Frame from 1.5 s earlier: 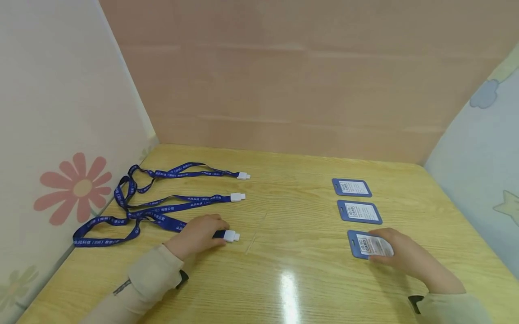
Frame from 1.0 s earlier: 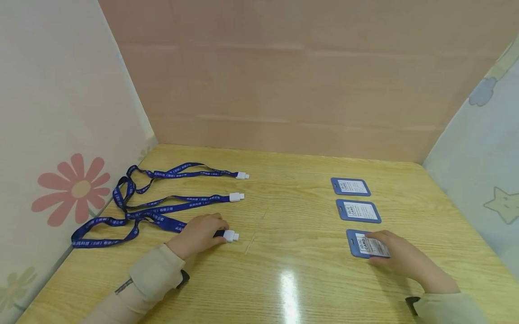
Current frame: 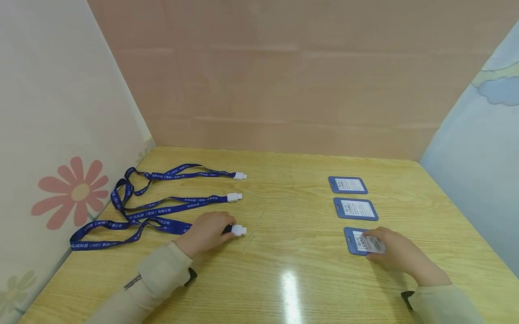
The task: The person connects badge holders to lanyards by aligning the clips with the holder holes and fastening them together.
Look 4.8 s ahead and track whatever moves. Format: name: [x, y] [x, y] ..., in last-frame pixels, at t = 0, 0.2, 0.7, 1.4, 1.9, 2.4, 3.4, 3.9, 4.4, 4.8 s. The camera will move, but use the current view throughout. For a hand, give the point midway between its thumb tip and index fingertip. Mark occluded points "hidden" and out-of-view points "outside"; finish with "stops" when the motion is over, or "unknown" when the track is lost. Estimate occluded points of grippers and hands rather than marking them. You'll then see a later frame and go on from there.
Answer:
blue lanyard with white clip: [156, 221] [159, 223] [166, 224] [181, 223] [187, 224] [189, 224] [196, 225] [200, 225] [205, 225] [209, 225]
left hand: [237, 234] [241, 233] [252, 231] [268, 233] [273, 234] [276, 236] [283, 238] [286, 239] [291, 239] [295, 241]

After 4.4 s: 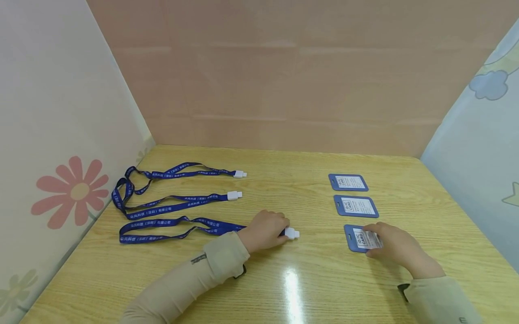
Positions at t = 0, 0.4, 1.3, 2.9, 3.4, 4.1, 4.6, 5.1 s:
blue lanyard with white clip: [205, 224] [209, 224] [213, 225] [222, 225] [225, 226] [229, 226] [232, 226] [234, 227]
left hand: [292, 238] [295, 239] [299, 238] [307, 240] [310, 241] [315, 243] [318, 244] [320, 244]

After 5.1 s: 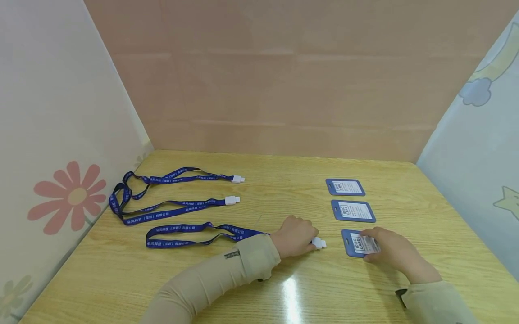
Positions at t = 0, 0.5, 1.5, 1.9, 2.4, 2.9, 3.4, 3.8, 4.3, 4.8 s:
blue lanyard with white clip: [232, 231] [233, 231] [238, 232] [241, 232] [243, 231] [246, 230] [247, 231] stops
left hand: [317, 248] [319, 248] [325, 248] [326, 249] [330, 249] [333, 249] [335, 249] stops

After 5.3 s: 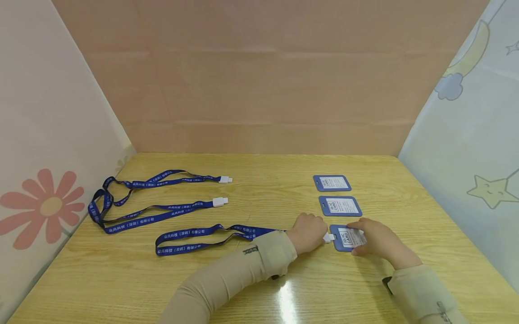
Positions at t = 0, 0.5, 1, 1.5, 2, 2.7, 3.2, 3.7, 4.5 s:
left hand: [328, 243] [329, 243] [330, 244] [330, 244] [331, 244] [333, 244] [334, 245] [332, 245] [269, 217]

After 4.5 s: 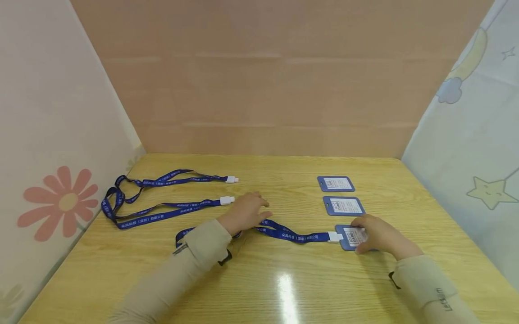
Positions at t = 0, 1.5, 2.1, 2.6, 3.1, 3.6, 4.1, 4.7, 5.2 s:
blue lanyard with white clip: [148, 213] [148, 214] [148, 214] [148, 214] [150, 214] [153, 213] [156, 214] [162, 213] [168, 212]
left hand: [274, 215] [229, 207] [226, 205] [227, 201] [230, 198] [233, 199] [237, 199] [243, 198] [248, 199]
right hand: [360, 243] [361, 216] [359, 212] [356, 210] [352, 209] stops

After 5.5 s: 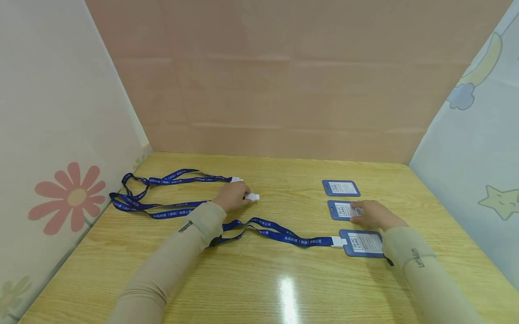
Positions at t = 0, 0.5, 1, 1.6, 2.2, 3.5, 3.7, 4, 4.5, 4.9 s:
blue lanyard with white clip: [174, 210] [178, 209] [182, 208] [186, 208] [190, 207] [197, 208] [198, 208] [199, 207] stops
left hand: [253, 202] [258, 203] [260, 205] [264, 206] [268, 208] [275, 209] [276, 210] [277, 210] [280, 210] [281, 209]

